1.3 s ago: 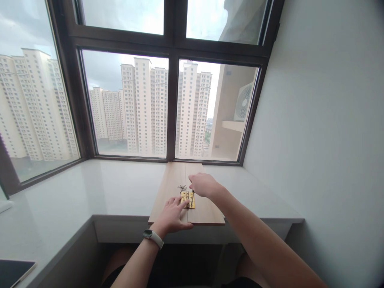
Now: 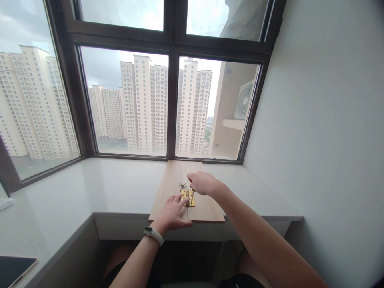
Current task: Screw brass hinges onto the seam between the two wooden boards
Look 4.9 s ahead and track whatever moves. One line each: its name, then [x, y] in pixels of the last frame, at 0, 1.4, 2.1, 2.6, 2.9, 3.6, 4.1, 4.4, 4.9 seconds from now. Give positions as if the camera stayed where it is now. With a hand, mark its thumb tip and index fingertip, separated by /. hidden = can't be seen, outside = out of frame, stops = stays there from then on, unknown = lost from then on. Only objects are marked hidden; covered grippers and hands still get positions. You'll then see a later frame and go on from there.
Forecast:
left hand: [193, 226]/[191, 199] [193, 226]/[191, 199] [193, 225]/[191, 200] [193, 225]/[191, 200] [193, 225]/[191, 199] [193, 225]/[191, 199] [194, 225]/[190, 199] [189, 209]/[190, 196] [192, 201]/[196, 202]
right hand: [193, 186]/[192, 184] [192, 187]/[191, 185] [190, 186]/[191, 183] [185, 184]/[190, 182] [191, 186]/[191, 186] [192, 190]/[189, 186] [192, 186]/[191, 185] [193, 190]/[190, 190] [204, 187]/[198, 190]

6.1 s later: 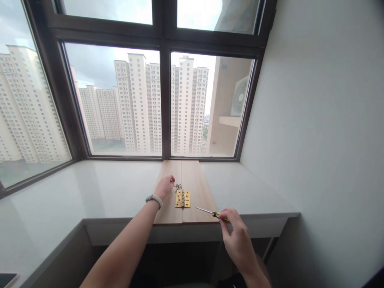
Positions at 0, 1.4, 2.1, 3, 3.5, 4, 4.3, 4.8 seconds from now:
yellow and black screwdriver: [214, 214] [198, 202] [187, 203] [141, 205] [136, 202] stops
brass hinge: [183, 199] [183, 199] [170, 200] [125, 202] [121, 200] stops
light wooden board: [170, 197] [170, 197] [155, 190] [113, 192] stops
light wooden board: [196, 189] [196, 189] [184, 188] [145, 190] [141, 188] stops
left hand: [173, 182]/[175, 183] [153, 207]/[153, 201] [140, 208]/[140, 203] [87, 210]/[87, 206] [84, 207]/[84, 205] stops
right hand: [223, 219]/[220, 221] [204, 195]/[206, 200] [197, 197]/[198, 201] [149, 202]/[152, 203] [144, 204]/[149, 199] [184, 203]/[180, 197] [182, 214]/[177, 209] [160, 228]/[164, 230]

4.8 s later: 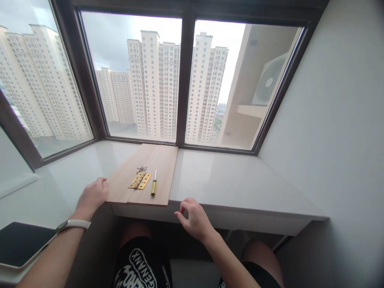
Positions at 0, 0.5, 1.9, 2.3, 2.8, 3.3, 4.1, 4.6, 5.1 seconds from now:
yellow and black screwdriver: [154, 185] [154, 185] [154, 185] [157, 185] [172, 190] [196, 194] [218, 192] [225, 193] [225, 193]
brass hinge: [140, 181] [140, 181] [140, 181] [142, 181] [155, 185] [177, 189] [195, 187] stops
light wooden board: [130, 171] [130, 171] [130, 171] [133, 171] [145, 173] [165, 177] [186, 175] [188, 169] [188, 169]
light wooden board: [158, 172] [158, 172] [158, 172] [162, 173] [173, 176] [193, 179] [210, 178] [212, 174] [212, 174]
left hand: [106, 182]/[107, 180] [108, 180]/[109, 178] [113, 174]/[114, 171] [116, 177]/[118, 173] [129, 181]/[130, 176] [150, 184]/[151, 179] [170, 182]/[170, 177] [184, 183]/[182, 178] [197, 198]/[199, 174]
right hand: [178, 212]/[181, 215] [155, 205]/[157, 198] [157, 189]/[163, 185] [160, 189]/[165, 188] [176, 190]/[179, 191] [202, 193]/[205, 195] [224, 188]/[225, 193] [217, 189]/[221, 193] [212, 191]/[214, 191]

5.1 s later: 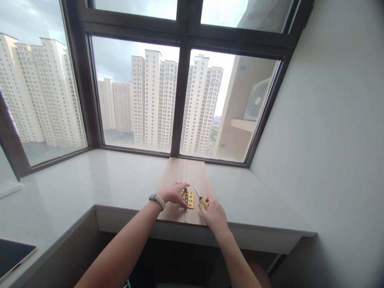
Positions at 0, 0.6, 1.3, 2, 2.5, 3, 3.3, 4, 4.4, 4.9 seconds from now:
brass hinge: [188, 198] [191, 197] [188, 199] [197, 171] [199, 165] [196, 179] [196, 177] [196, 190] [195, 193] [199, 195]
left hand: [187, 211]/[190, 185] [188, 212]/[197, 186] [183, 201]/[184, 201] [194, 174]/[193, 175] [195, 174]/[195, 175] [192, 182]/[192, 183] [195, 186]/[193, 189] [185, 188]/[188, 189] [181, 193]/[186, 193] [181, 193]/[187, 193]
right hand: [203, 203]/[205, 204] [195, 200]/[194, 199] [197, 205]/[194, 206] [204, 175]/[199, 175] [202, 175]/[200, 175] [204, 183]/[201, 185] [196, 185]/[196, 190] [204, 190]/[201, 191] [207, 197]/[201, 192] [210, 196]/[202, 193]

